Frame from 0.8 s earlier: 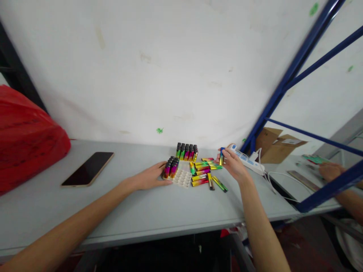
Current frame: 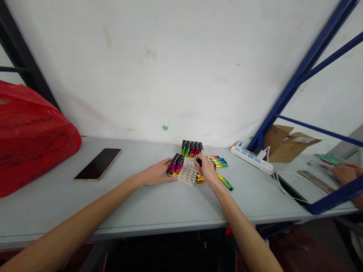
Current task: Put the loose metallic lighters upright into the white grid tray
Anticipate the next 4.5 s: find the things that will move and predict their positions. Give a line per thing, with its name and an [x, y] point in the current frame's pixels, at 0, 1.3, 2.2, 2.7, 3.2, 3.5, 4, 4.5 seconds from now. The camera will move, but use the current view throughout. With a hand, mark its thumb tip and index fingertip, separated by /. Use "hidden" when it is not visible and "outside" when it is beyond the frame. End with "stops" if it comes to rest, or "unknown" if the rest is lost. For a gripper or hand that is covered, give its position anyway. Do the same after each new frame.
blue and gold metallic lighter: [199, 162] [178, 169] stops
red and gold metallic lighter: [214, 157] [214, 157] [214, 157] [214, 157] [215, 158] [219, 157] [227, 151] [203, 159]
right hand: [195, 151]/[199, 165] [173, 170]/[179, 170] unknown

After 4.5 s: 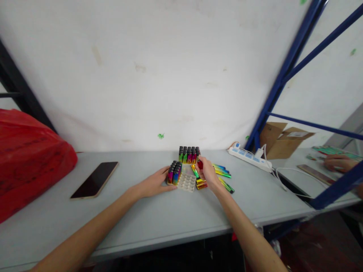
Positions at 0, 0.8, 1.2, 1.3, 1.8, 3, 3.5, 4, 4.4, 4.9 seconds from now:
red and gold metallic lighter: [200, 164] [192, 162] [186, 167] [186, 168] [184, 169] [184, 169] [184, 169] [184, 169] [184, 169] hidden
blue and gold metallic lighter: [220, 167] [220, 167] [220, 167] [220, 167] hidden [202, 156] [199, 165] [194, 164] [187, 169] [184, 171]
right hand: [197, 153]/[200, 168] [186, 162]/[189, 163] [182, 165]/[188, 165] [182, 167]/[187, 167] [206, 161]/[204, 162] [199, 154]/[198, 155] [196, 153]/[199, 169] [189, 162]/[189, 164] [184, 168]/[186, 169] [198, 162]/[197, 166]

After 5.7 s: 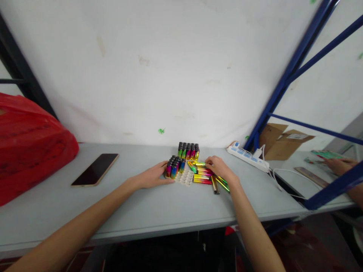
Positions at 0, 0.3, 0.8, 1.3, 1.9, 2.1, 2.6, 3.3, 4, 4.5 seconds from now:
green and gold metallic lighter: [201, 164] [202, 153] [201, 155] [197, 160] [191, 163] [186, 169] [183, 167] stops
green and gold metallic lighter: [225, 181] [225, 181] [225, 181] [225, 181] [225, 181] [225, 181] [225, 181] [225, 181] [219, 167] [211, 157]
right hand: [206, 165]/[205, 165] [205, 154]/[206, 155] [195, 150]/[196, 154] [190, 156]/[198, 166] [182, 161]/[190, 168] [179, 164]/[187, 170] [180, 170]/[184, 171] [216, 171]/[216, 169] [219, 175]/[223, 173] [208, 148]/[208, 155]

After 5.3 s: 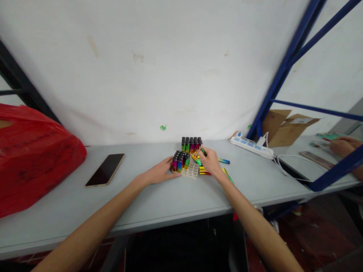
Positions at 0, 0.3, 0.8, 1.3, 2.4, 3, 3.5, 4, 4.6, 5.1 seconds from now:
green and gold metallic lighter: [203, 152] [197, 153] [188, 162] [186, 164] [186, 166] [186, 166] [186, 166] [186, 166] hidden hidden
magenta and gold metallic lighter: hidden hidden hidden hidden [209, 161] [206, 144] [196, 153] [196, 154] [186, 166] [185, 166]
right hand: [196, 149]/[203, 157] [190, 152]/[197, 158] [182, 161]/[193, 167] [181, 166]/[190, 170] [215, 165]/[212, 164] [205, 143]/[205, 145] [190, 145]/[195, 158] [193, 145]/[194, 159] [183, 162]/[189, 162] [183, 168]/[193, 169]

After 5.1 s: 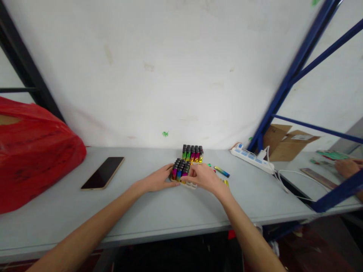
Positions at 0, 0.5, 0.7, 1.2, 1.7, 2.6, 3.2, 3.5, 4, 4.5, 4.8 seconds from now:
green and gold metallic lighter: [203, 166] [203, 166] [203, 165] [211, 160] [209, 159] [206, 162] [203, 160] [194, 167] [191, 168] stops
green and gold metallic lighter: [196, 169] [196, 169] [196, 169] [196, 169] [196, 169] [196, 169] [196, 169] [196, 169] [196, 169] [198, 166] [209, 156]
right hand: [182, 176]/[192, 178] [208, 167]/[205, 166] [207, 167]/[206, 167] [210, 153]/[209, 150] [205, 151]/[201, 155] [196, 159]/[203, 167] [194, 157]/[201, 166] [188, 167]/[192, 172] [202, 162]/[202, 165] [197, 168]/[196, 167] [207, 149]/[207, 151]

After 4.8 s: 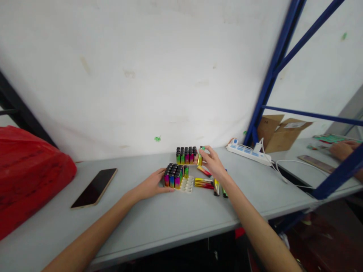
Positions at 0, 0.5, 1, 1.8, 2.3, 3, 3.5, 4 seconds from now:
green and gold metallic lighter: [201, 156] [197, 163] [198, 162] [190, 168] [187, 174] stops
blue and gold metallic lighter: [220, 170] [220, 170] [220, 170] [220, 170] [220, 170] [220, 170] [216, 162] [198, 153]
right hand: [199, 150]/[200, 151] [193, 151]/[200, 169] [190, 158]/[200, 168] [187, 163]/[194, 168] [187, 171]/[188, 167] [210, 155]/[210, 157] [214, 163]/[217, 160] [196, 149]/[196, 152]

